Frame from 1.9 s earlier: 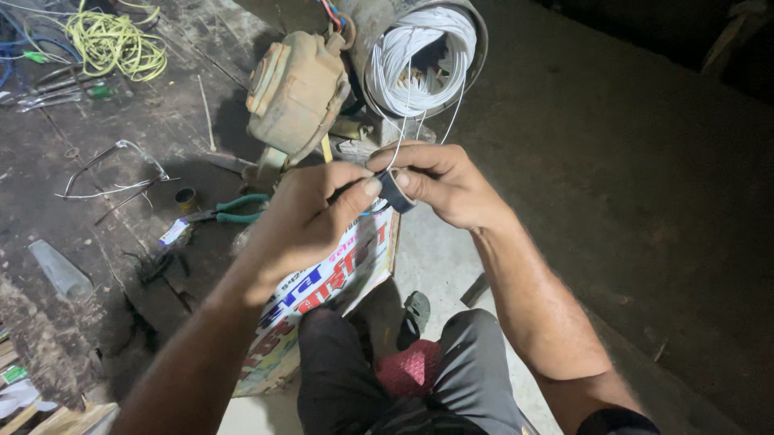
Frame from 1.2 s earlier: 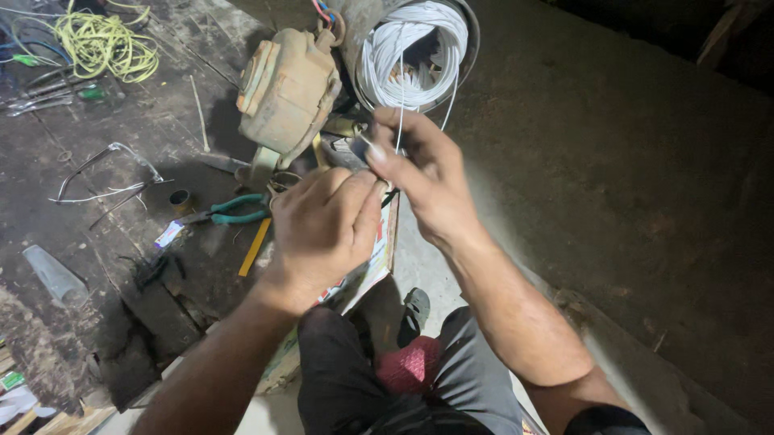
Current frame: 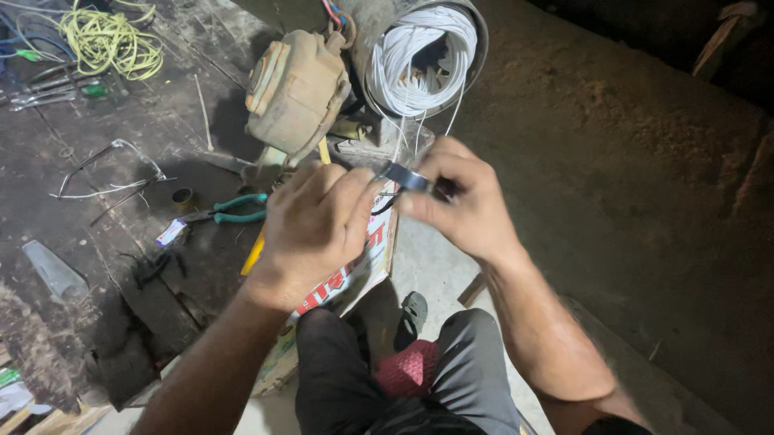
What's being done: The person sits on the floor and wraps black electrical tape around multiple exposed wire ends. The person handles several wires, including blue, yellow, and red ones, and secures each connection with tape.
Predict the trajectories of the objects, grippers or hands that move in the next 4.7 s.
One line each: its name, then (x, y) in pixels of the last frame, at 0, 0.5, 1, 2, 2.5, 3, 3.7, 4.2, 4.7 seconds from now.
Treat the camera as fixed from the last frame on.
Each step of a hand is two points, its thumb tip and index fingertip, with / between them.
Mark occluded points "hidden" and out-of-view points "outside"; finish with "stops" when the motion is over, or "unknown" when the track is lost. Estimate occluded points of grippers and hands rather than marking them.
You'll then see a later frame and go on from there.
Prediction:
black electrical tape roll: (405, 179) (393, 137) (411, 136) (393, 176) (389, 159) (413, 197) (394, 158) (416, 194) (386, 178)
yellow wire with black taped splice: (381, 193) (366, 180) (382, 167) (417, 176) (377, 180) (381, 177) (380, 183) (381, 180) (409, 179)
left hand: (379, 187)/(367, 175) (363, 230)/(336, 207) (402, 172)/(391, 115) (390, 176)/(402, 191) (399, 183)/(386, 171) (404, 185)/(406, 175) (399, 212)/(381, 138) (399, 182)/(402, 167) (382, 181)/(399, 205)
right hand: (391, 206)/(407, 184) (419, 158)/(410, 142) (432, 141)/(438, 121) (424, 178)/(416, 164) (406, 160)/(429, 159) (421, 168)/(416, 161) (404, 165)/(437, 161) (421, 171)/(412, 164) (412, 188)/(411, 169)

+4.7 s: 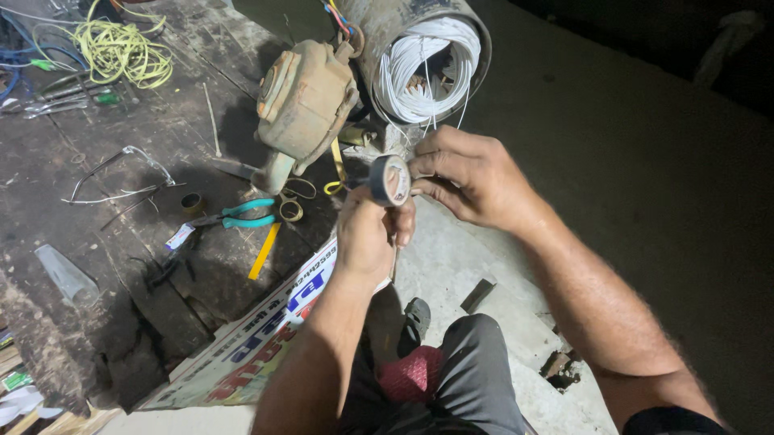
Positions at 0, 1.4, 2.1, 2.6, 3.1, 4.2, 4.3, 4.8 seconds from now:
black electrical tape roll: (389, 180) (390, 169) (417, 215) (393, 158) (415, 193) (408, 184) (415, 199) (395, 222)
yellow wire with black taped splice: (412, 181) (412, 183) (387, 196) (409, 181) (395, 190) (393, 195) stops
left hand: (385, 183)/(402, 207) (368, 181)/(390, 157) (407, 204)/(409, 194) (391, 193)/(386, 147) (401, 199)/(404, 161) (397, 210)/(405, 152) (401, 198)/(403, 164) (393, 213)/(404, 216)
right hand: (416, 190)/(414, 171) (409, 181)/(415, 167) (421, 187)/(414, 183) (412, 184)/(421, 171) (414, 175)/(438, 177) (411, 175)/(434, 179) (414, 178)/(423, 173) (422, 205)/(414, 195)

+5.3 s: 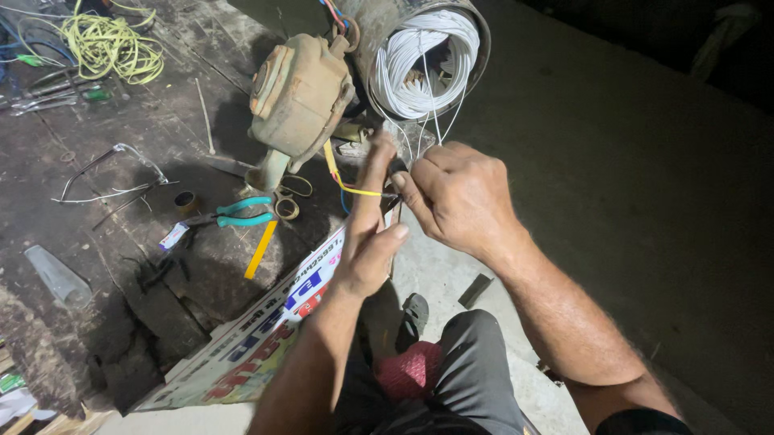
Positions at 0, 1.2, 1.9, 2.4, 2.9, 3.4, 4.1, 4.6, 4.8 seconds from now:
black electrical tape roll: (395, 173) hidden (394, 208) (417, 196) (411, 215) (405, 232) (398, 236) (394, 238) (380, 215)
yellow wire with black taped splice: (387, 195) (394, 192) (374, 190) (383, 188) (398, 199) (398, 208) (391, 203) (395, 213) (404, 217)
left hand: (402, 226)/(380, 153) (411, 226)/(409, 155) (395, 202)/(399, 225) (396, 187)/(387, 132) (398, 211)/(404, 143) (397, 218)/(401, 210) (390, 211)/(398, 151) (390, 227)/(397, 227) (377, 210)/(388, 232)
right hand: (402, 180)/(433, 191) (410, 179)/(433, 192) (422, 224)/(420, 205) (424, 192)/(433, 185) (413, 188)/(434, 192) (419, 213)/(409, 201) (402, 191)/(423, 202) (420, 222)/(406, 209) (409, 230)/(405, 216)

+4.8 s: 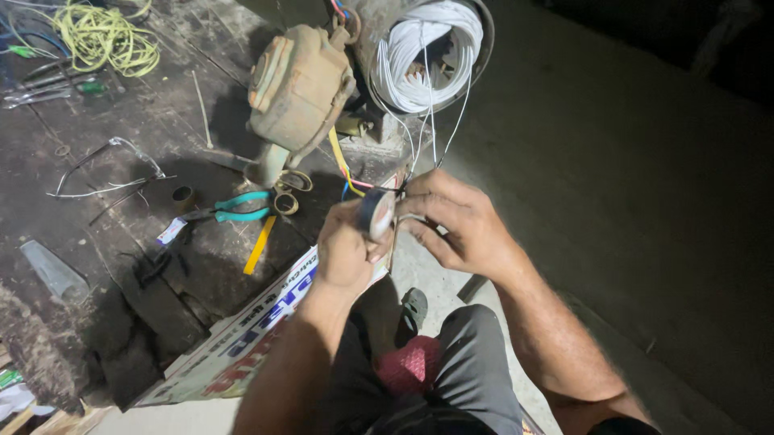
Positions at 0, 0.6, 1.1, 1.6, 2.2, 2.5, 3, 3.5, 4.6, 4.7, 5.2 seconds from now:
black electrical tape roll: (377, 213) (403, 220) (385, 211) (405, 223) (402, 230) (409, 229) (407, 193) (395, 225) (432, 418) (399, 304) (368, 351)
yellow wire with black taped splice: (402, 215) (402, 206) (404, 209) (400, 202) (411, 207) (403, 207) (414, 208) (412, 213) (392, 195) (398, 200) (379, 199)
left hand: (374, 207)/(385, 230) (389, 214)/(402, 187) (382, 197)/(387, 229) (416, 256)/(406, 183) (401, 252)/(389, 238) (410, 260)/(387, 238) (402, 200)/(404, 182) (397, 219)/(409, 196) (376, 187)/(372, 186) (375, 209)/(378, 199) (352, 209)/(356, 196)
right hand: (406, 229)/(402, 214) (419, 218)/(419, 198) (401, 235)/(408, 211) (412, 200)/(430, 202) (422, 214)/(424, 204) (425, 220)/(428, 208) (427, 215)/(428, 200) (412, 225)/(418, 179) (425, 380)/(417, 380) (400, 331)/(391, 328) (355, 345)/(348, 341)

